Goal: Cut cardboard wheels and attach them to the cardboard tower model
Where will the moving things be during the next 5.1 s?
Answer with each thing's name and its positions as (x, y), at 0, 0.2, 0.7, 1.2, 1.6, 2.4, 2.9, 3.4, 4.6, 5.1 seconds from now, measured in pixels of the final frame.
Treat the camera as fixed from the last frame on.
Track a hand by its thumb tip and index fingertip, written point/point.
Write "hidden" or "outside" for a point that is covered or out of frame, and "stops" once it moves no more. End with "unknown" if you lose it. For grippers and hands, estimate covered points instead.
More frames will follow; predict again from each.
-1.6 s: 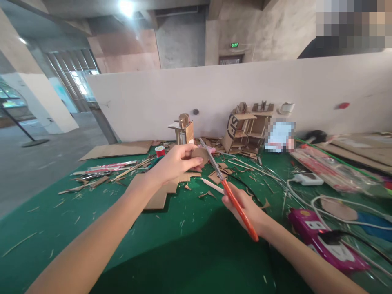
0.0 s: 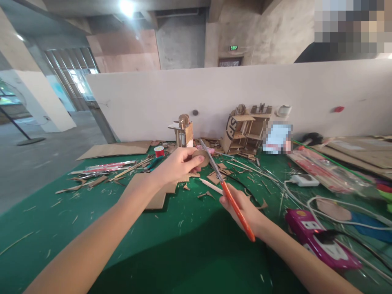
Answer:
red and yellow scissors: (224, 185) (223, 185) (222, 185) (222, 182) (229, 174) (225, 178) (226, 178) (226, 178) (234, 169) (240, 169)
small cardboard disc: (200, 158) (200, 157) (199, 159) (201, 160) (197, 153) (195, 149) (200, 149) (202, 153) hidden hidden
left hand: (206, 157)/(199, 167) (205, 159)/(201, 168) (204, 160)/(204, 167) (205, 162)/(199, 170) (203, 159)/(204, 145) (194, 146)/(193, 148) (200, 148)/(196, 148) (203, 154)/(196, 156) (194, 185)/(199, 186) (196, 184)/(200, 183)
right hand: (217, 196)/(226, 202) (219, 197)/(224, 201) (216, 198)/(224, 201) (217, 192)/(224, 196) (220, 182)/(227, 188) (217, 190)/(224, 193) (218, 192)/(225, 197) (219, 191)/(224, 196) (236, 178)/(242, 179) (246, 172)/(245, 173)

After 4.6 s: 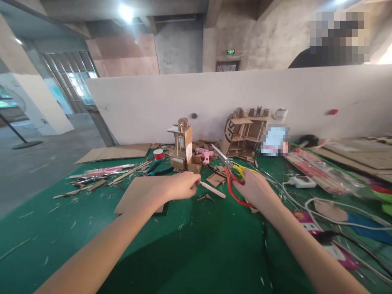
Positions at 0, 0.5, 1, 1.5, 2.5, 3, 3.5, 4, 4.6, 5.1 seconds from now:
red and yellow scissors: (233, 171) (238, 172) (243, 174) stops
small cardboard disc: hidden hidden (200, 171) (210, 183) (216, 182) (219, 182) (215, 178) (205, 202) (203, 206) (209, 191)
cardboard tower model with red string: (184, 145) (184, 145) (184, 145) (184, 145) (185, 148) (192, 150) (192, 150) (189, 148) stops
notched cardboard sheet: (140, 192) (140, 192) (140, 192) (140, 192) (140, 192) (140, 192) (140, 192) (137, 202) (146, 204) (162, 242)
left hand: (193, 188)/(198, 188) (196, 187)/(199, 186) (200, 175)/(201, 166) (204, 185)/(206, 174) (191, 171)/(187, 173) (190, 175)/(189, 178) (194, 174)/(194, 168) (179, 188)/(179, 189) (167, 196)/(170, 187) (195, 199)/(190, 194)
right hand: (235, 180)/(241, 181) (244, 174)/(244, 175) (221, 171)/(222, 158) (213, 188)/(210, 180) (228, 193)/(225, 189) (222, 186)/(222, 186) (213, 183)/(214, 173) (206, 205)/(201, 198) (203, 208)/(200, 201) (213, 189)/(209, 187)

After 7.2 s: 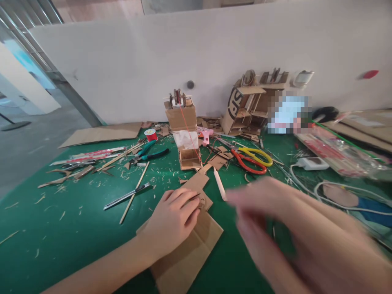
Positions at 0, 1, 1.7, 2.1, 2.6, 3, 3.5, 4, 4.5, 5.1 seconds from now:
notched cardboard sheet: (184, 245) (186, 236) stops
pale pink marker pen: (220, 185) (218, 181) (225, 182) (204, 177) (191, 173) (189, 174) (196, 175) (190, 173) (198, 172) (206, 174)
left hand: (196, 209)/(202, 203) (194, 213)/(201, 198) (194, 217)/(201, 200) (194, 218)/(200, 202) (192, 220)/(200, 202) (191, 220)/(199, 202) (192, 220)/(199, 201) (191, 221)/(199, 202) (190, 221)/(199, 201) (193, 218)/(199, 200)
right hand: (244, 235)/(233, 210) (211, 176)/(204, 183) (206, 179)/(208, 188) (187, 178)/(193, 188) (181, 180)/(195, 186) (184, 182)/(195, 186) (187, 180)/(195, 187) (184, 180)/(195, 185) (187, 177)/(197, 185) (195, 178)/(204, 184)

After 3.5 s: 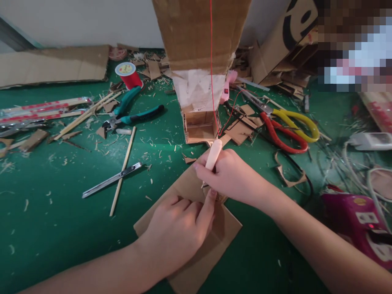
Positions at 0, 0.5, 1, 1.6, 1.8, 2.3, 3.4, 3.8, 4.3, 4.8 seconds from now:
pale pink marker pen: (213, 158) (203, 155) (214, 152) (229, 158) (236, 160) (248, 168) (260, 184) (261, 189) (271, 229) (272, 221)
right hand: (198, 166)/(212, 179) (193, 165)/(212, 178) (198, 161)/(214, 175) (210, 162)/(224, 175) (213, 163)/(229, 177) (219, 167)/(233, 182) (229, 175)/(232, 188) (231, 179)/(237, 196) (236, 207)/(233, 208) (237, 197)/(246, 210)

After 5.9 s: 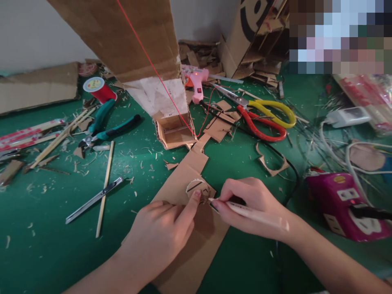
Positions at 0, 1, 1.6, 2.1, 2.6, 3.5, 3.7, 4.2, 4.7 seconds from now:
small cardboard disc: (198, 191) (197, 190) (197, 190) (197, 192) (195, 208) hidden hidden hidden (195, 203)
pale pink marker pen: (251, 214) (240, 233) (245, 234) (253, 227) (183, 185) (158, 211) (163, 204) (167, 192) (176, 188)
left hand: (186, 213)/(200, 194) (185, 213)/(199, 193) (186, 213)/(200, 193) (183, 214)/(199, 193) (173, 220)/(187, 204) (185, 226)/(187, 223) (187, 227)/(188, 223) (187, 229)/(191, 213) (181, 226)/(195, 194)
right hand: (216, 201)/(224, 209) (208, 208)/(218, 219) (210, 208)/(221, 221) (223, 205)/(237, 220) (165, 189)/(188, 194) (171, 212)/(191, 210) (170, 209)/(189, 212) (169, 199)/(185, 198) (171, 187)/(187, 190)

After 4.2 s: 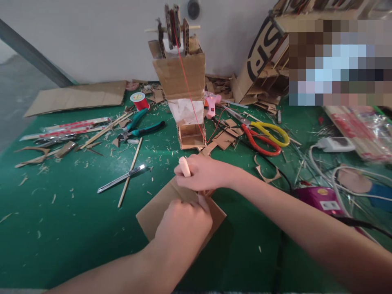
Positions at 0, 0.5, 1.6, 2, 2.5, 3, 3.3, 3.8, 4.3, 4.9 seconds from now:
red and yellow scissors: (256, 134) (256, 134) (256, 134) (256, 134) (257, 129) (252, 127) (263, 122) (281, 117) (284, 138) (241, 183)
small cardboard disc: hidden (199, 191) (190, 180) (172, 167) stops
notched cardboard sheet: (173, 216) (173, 216) (173, 216) (173, 216) (188, 222) (182, 218) (176, 202) (172, 178) (152, 172) (131, 112)
pale pink marker pen: (185, 168) (192, 165) (232, 169) (234, 167) (239, 176) stops
left hand: (189, 214)/(194, 203) (184, 212)/(199, 187) (175, 177)/(169, 173) (165, 168)/(161, 160) (180, 199)/(165, 181) (161, 207)/(160, 184) (151, 189)/(158, 175) (148, 173)/(146, 156) (120, 158)/(107, 148) (67, 82)/(62, 91)
right hand: (181, 181)/(194, 181) (184, 172)/(196, 175) (223, 191)/(221, 160) (231, 172)/(229, 161) (264, 150)/(258, 145) (263, 136)/(267, 129) (265, 128)/(279, 126) (290, 128)/(299, 119) (281, 153)/(271, 158) (245, 212)/(249, 202)

